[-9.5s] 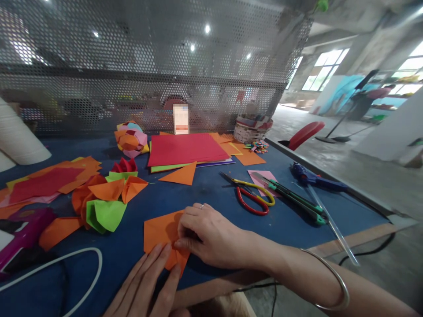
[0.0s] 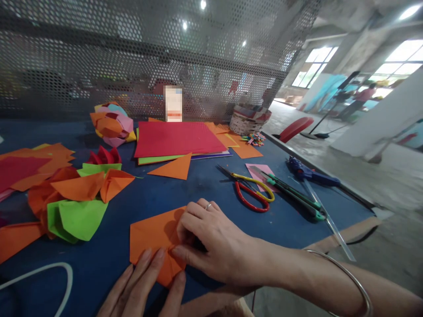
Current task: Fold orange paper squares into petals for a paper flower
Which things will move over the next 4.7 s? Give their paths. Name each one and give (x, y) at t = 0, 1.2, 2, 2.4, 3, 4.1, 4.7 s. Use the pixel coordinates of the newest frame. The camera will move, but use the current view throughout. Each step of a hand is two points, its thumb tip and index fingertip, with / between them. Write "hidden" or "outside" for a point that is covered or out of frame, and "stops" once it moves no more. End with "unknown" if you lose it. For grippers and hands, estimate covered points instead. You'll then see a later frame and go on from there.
right hand: (172, 255)/(184, 244) (193, 300)/(173, 271) outside/(173, 298) (196, 315)/(174, 298) outside/(165, 292) (186, 316)/(164, 298) (178, 255)/(178, 251)

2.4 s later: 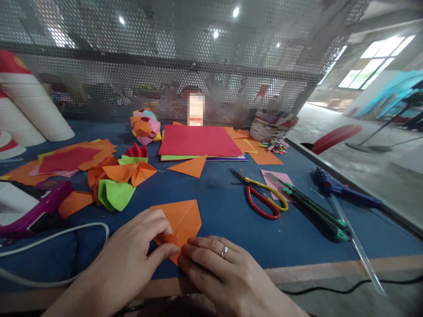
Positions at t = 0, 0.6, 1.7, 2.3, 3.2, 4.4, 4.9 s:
left hand: (171, 242)/(163, 248) (172, 241)/(165, 246) (149, 238)/(159, 229) (151, 286)/(177, 265) (153, 288)/(176, 264) unknown
right hand: (192, 281)/(177, 266) (185, 284)/(170, 259) (184, 279)/(169, 264) (184, 236)/(184, 233) (181, 230)/(184, 230) (196, 227)/(191, 219) (202, 218)/(191, 219)

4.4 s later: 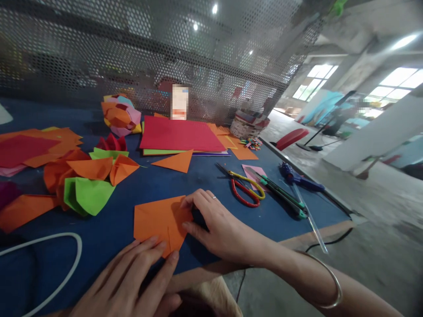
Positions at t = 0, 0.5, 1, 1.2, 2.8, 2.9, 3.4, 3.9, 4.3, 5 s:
partly folded orange paper square: (162, 224) (162, 225) (161, 225) (162, 224) (164, 221) (164, 220) (162, 225) (163, 226) (180, 226) (174, 238)
right hand: (187, 223)/(183, 215) (194, 213)/(183, 215) (183, 218)/(183, 207) (197, 215)/(180, 218) (182, 273)/(164, 246) (180, 273)/(164, 246) (190, 225)/(171, 220) (165, 200)/(155, 185) (201, 206)/(187, 211) (204, 248)/(177, 249)

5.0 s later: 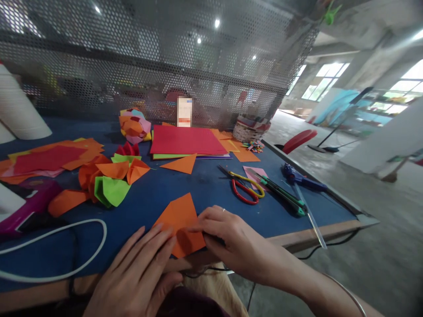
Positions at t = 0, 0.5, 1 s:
partly folded orange paper square: (179, 225) (175, 225) (178, 216)
right hand: (204, 235)/(182, 235) (193, 234)/(187, 238) (193, 233)/(185, 235)

